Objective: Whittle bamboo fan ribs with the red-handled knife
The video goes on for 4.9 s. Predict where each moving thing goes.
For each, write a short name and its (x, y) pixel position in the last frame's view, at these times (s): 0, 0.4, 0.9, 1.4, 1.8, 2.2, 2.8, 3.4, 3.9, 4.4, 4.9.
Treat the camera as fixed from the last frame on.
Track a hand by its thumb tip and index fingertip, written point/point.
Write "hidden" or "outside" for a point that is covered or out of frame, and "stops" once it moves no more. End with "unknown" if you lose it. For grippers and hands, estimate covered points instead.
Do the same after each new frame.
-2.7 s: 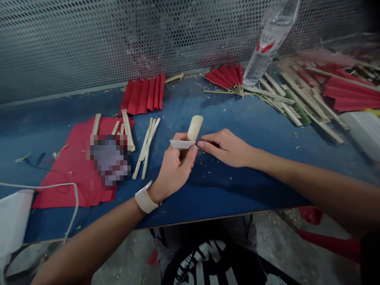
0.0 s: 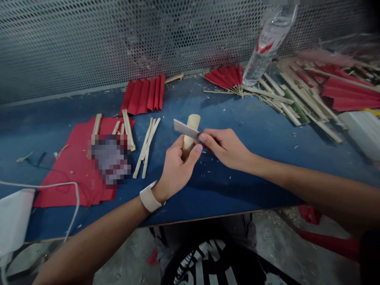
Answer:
left hand: (201, 142)/(195, 148) (189, 140)/(195, 146) (199, 143)/(197, 154) (197, 141)/(192, 157) (197, 141)/(191, 154) (198, 142)/(195, 153) (199, 141)/(192, 159) (198, 143)/(190, 150) (197, 143)/(194, 152) (196, 141)/(191, 154) (196, 139)/(188, 155)

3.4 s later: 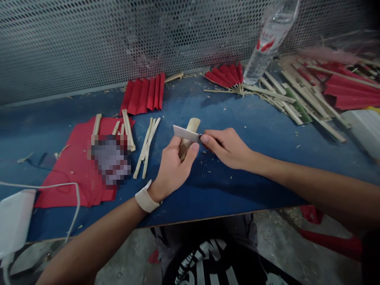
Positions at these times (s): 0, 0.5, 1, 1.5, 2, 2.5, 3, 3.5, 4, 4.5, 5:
short thick bamboo stick: (187, 141) (192, 135) (190, 139) (189, 141) (187, 140) (187, 140) (189, 143) (191, 137) (190, 137) (188, 141) (187, 141)
left hand: (197, 143)/(190, 150) (197, 143)/(194, 152) (196, 141)/(191, 154) (196, 139)/(188, 155) (198, 140)/(191, 153) (197, 140)/(190, 152) (197, 144)/(195, 141) (197, 144)/(196, 144) (196, 142)/(194, 150) (197, 142)/(195, 148) (199, 141)/(197, 147)

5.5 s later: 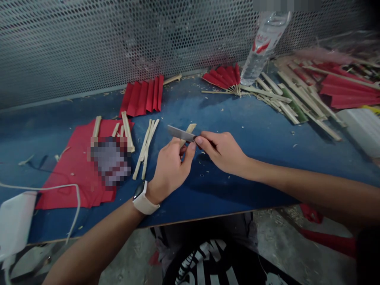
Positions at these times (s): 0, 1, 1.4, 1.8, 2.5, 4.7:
red-handled knife: (194, 139) (195, 140) (195, 139) (195, 139) (205, 123) (194, 142)
left hand: (195, 142)/(189, 148) (193, 143)/(193, 150) (195, 143)/(193, 150) (196, 142)/(192, 150) (198, 143)/(190, 149) (197, 143)/(196, 152)
right hand: (195, 137)/(206, 151) (193, 137)/(205, 152) (194, 135)/(204, 152) (195, 135)/(205, 151) (207, 120)/(208, 142) (193, 140)/(204, 154)

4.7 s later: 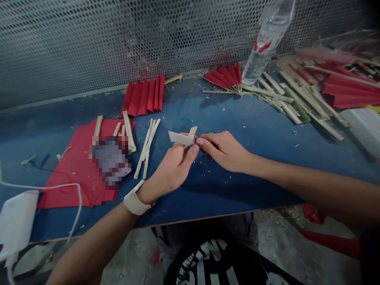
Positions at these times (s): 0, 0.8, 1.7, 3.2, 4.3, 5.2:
left hand: (198, 143)/(197, 151) (196, 144)/(196, 148) (201, 144)/(196, 148) (201, 145)/(199, 145) (204, 143)/(200, 150) (200, 142)/(192, 158)

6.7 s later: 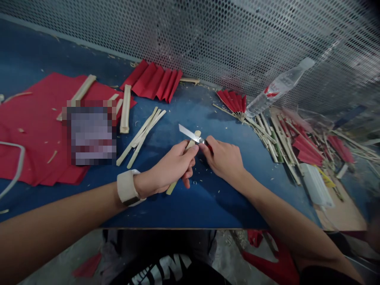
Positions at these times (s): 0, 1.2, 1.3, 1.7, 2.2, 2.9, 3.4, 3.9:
short thick bamboo stick: (183, 162) (166, 147) (168, 147) (167, 154) (167, 155) (168, 160) (173, 165) (168, 174)
red-handled knife: (200, 141) (219, 138) (215, 145) (200, 161) (194, 166) (193, 168) (189, 172) (193, 173)
left hand: (200, 146)/(199, 152) (183, 101)/(184, 116) (185, 100)/(181, 116) (179, 101)/(185, 127) (170, 91)/(164, 130) (173, 103)/(159, 131) (181, 166)/(181, 183) (142, 110)/(176, 144)
right hand: (199, 144)/(206, 148) (216, 145)/(209, 141) (213, 155)/(209, 148) (199, 163)/(201, 161) (193, 168)/(198, 166) (191, 170)/(200, 168) (187, 174)/(198, 171) (191, 174)/(199, 171)

